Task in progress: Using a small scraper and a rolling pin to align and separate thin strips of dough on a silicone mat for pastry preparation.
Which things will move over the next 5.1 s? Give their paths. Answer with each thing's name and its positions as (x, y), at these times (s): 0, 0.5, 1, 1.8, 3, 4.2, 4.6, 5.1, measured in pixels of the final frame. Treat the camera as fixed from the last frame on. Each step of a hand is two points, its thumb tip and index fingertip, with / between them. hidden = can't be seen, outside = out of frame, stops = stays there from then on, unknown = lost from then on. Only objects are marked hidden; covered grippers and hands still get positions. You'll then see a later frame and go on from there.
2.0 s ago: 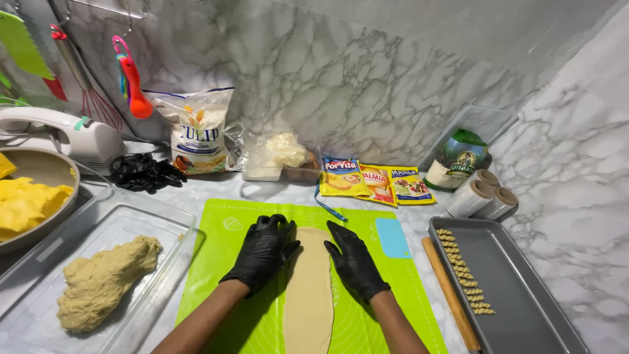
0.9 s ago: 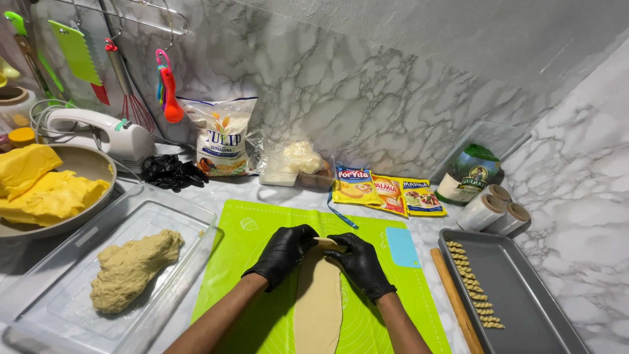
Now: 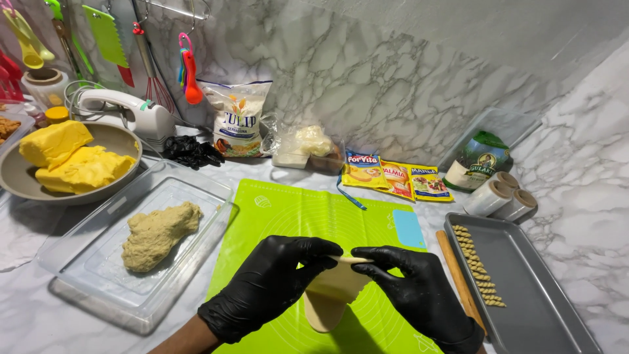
flat oblong dough sheet: (332, 290) (331, 301) (292, 264) (288, 268) (286, 262) stops
light blue plastic scraper: (409, 228) (409, 228) (409, 228) (409, 228) (404, 226) (281, 198) (277, 200) (316, 198)
left hand: (330, 264)/(340, 253) (324, 276)/(337, 258) (301, 213)/(304, 206) (292, 227)/(298, 204) (300, 246)/(297, 212) (275, 221)/(259, 186) (253, 223)/(260, 188) (286, 233)/(291, 209)
right hand: (358, 270)/(354, 254) (368, 289)/(367, 267) (318, 229)/(318, 216) (296, 216)/(298, 196) (393, 227)/(420, 238) (294, 209)/(292, 197) (293, 211)/(285, 200) (314, 201)/(325, 193)

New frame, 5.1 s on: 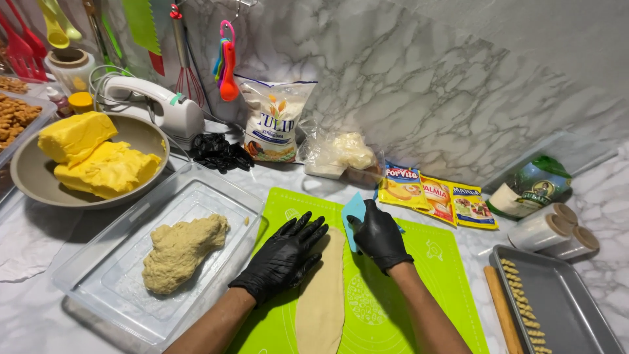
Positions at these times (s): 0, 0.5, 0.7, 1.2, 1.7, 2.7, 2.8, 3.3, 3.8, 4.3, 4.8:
light blue plastic scraper: (354, 218) (345, 218) (313, 219) (300, 222) (311, 224) (316, 227) (318, 228) (351, 235) (327, 231) (326, 215) (350, 222)
left hand: (320, 257)/(327, 229) (310, 248)/(321, 223) (283, 233)/(289, 198) (280, 235)/(288, 199) (283, 239)/(294, 200) (315, 263)/(322, 250) (318, 263)/(322, 249) (317, 259)/(322, 248) (286, 227)/(293, 199) (288, 230)/(295, 201) (320, 251)/(336, 233)
right hand: (349, 219)/(361, 211) (347, 213)/(359, 196) (323, 219)/(326, 208) (315, 222)/(313, 209) (328, 228)/(319, 216) (329, 228)/(321, 224) (331, 231)/(322, 225) (367, 237)/(359, 231) (342, 233)/(337, 227) (337, 212)/(332, 197) (353, 223)/(356, 208)

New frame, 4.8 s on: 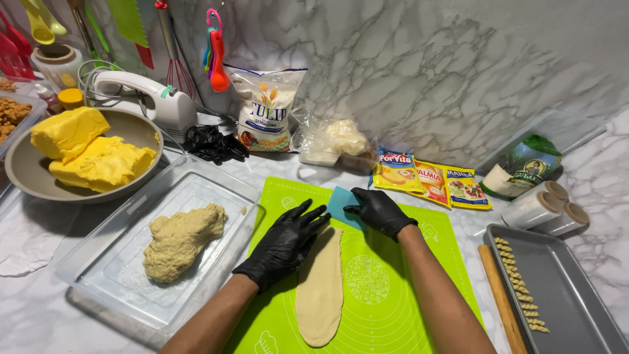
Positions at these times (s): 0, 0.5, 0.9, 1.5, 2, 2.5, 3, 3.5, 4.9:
light blue plastic scraper: (344, 206) (372, 238) (352, 232) (344, 233) (343, 253) (346, 281) (349, 340) (343, 283) (384, 264)
left hand: (316, 236)/(331, 217) (320, 246)/(330, 232) (323, 259)/(333, 241) (320, 256)/(332, 240) (323, 259)/(330, 244) (321, 258)/(332, 242) (321, 259)/(333, 240) (315, 255)/(327, 232) (313, 250)/(323, 225)
right hand: (348, 208)/(351, 194) (373, 239)/(379, 221) (348, 226)/(365, 217) (351, 233)/(357, 210) (342, 252)/(359, 234) (344, 283)/(363, 267) (345, 342)/(368, 334) (341, 285)/(356, 275) (378, 283)/(385, 259)

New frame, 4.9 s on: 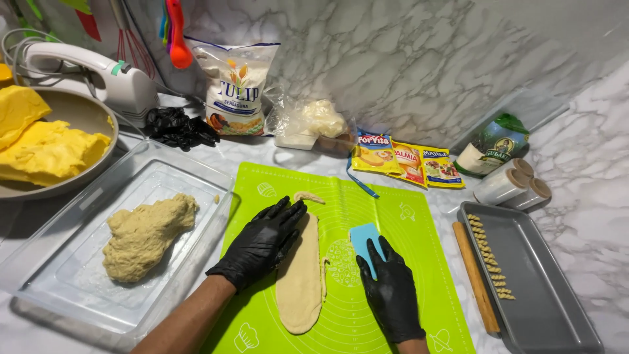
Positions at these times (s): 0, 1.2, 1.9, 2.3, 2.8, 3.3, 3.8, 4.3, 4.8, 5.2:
light blue plastic scraper: (367, 246) (383, 242) (383, 242) (383, 242) (383, 242) (383, 242) (373, 234) (371, 238) (385, 243) (385, 243)
small curled dough scrap: (309, 197) (309, 197) (309, 197) (309, 197) (309, 197) (305, 197) (342, 203) stops
left hand: (295, 236)/(304, 210) (283, 225)/(298, 197) (276, 217)/(288, 192) (277, 217)/(286, 192) (309, 245)/(317, 223) (314, 303)/(332, 285) (309, 316)/(325, 296) (301, 269)/(302, 229) (295, 252)/(291, 218) (310, 265)/(314, 227)
right hand: (360, 265)/(368, 241) (329, 281)/(327, 279) (340, 266)/(344, 266) (322, 216)/(322, 214) (341, 285)/(334, 282) (311, 195)/(310, 189) (364, 236)/(390, 212) (367, 224)/(386, 211) (350, 220)/(361, 205) (300, 203)/(293, 193)

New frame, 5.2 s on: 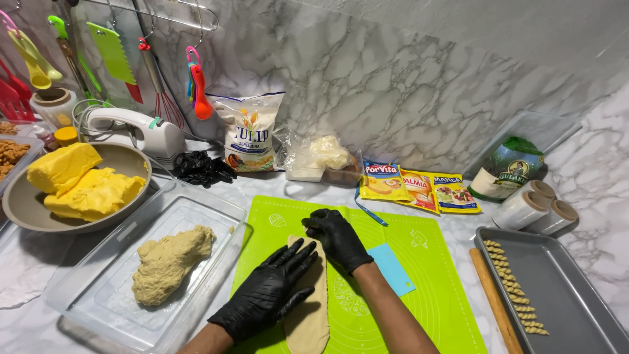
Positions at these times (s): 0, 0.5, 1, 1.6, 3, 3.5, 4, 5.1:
wooden rolling pin: (495, 302) (495, 302) (480, 302) (328, 279) (311, 275) (307, 248) (307, 240) (308, 225)
left hand: (313, 291)/(316, 253) (324, 311)/(328, 268) (303, 277)/(314, 249) (298, 263)/(304, 235) (293, 284)/(295, 269) (299, 211)/(295, 183) (297, 204)/(294, 178) (276, 242)/(291, 210)
right hand: (307, 232)/(300, 223) (361, 239)/(360, 228) (468, 311)/(487, 309) (352, 299)/(351, 275) (330, 271)/(327, 246) (318, 220)/(332, 200) (315, 209)/(331, 187) (317, 228)/(317, 218)

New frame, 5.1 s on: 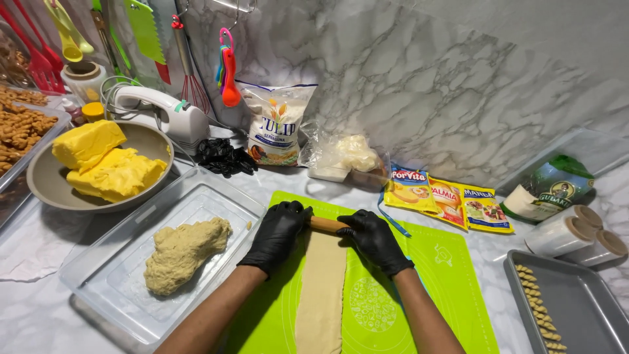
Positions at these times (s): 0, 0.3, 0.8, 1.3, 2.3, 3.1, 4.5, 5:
wooden rolling pin: (328, 226) (334, 237) (328, 241) (322, 265) (320, 297) (323, 344) (351, 350) (470, 309)
left hand: (292, 239)/(311, 207) (307, 241)/(312, 233) (320, 224)/(315, 200) (316, 285)/(310, 248) (321, 299)/(307, 252) outside/(305, 339) outside/(313, 331) (338, 318)/(340, 273)
right hand: (337, 231)/(338, 220) (344, 242)/(347, 231) (338, 215)/(354, 196) (336, 263)/(356, 236) (336, 271)/(355, 243) outside/(358, 325) outside/(386, 353) (432, 294)/(462, 282)

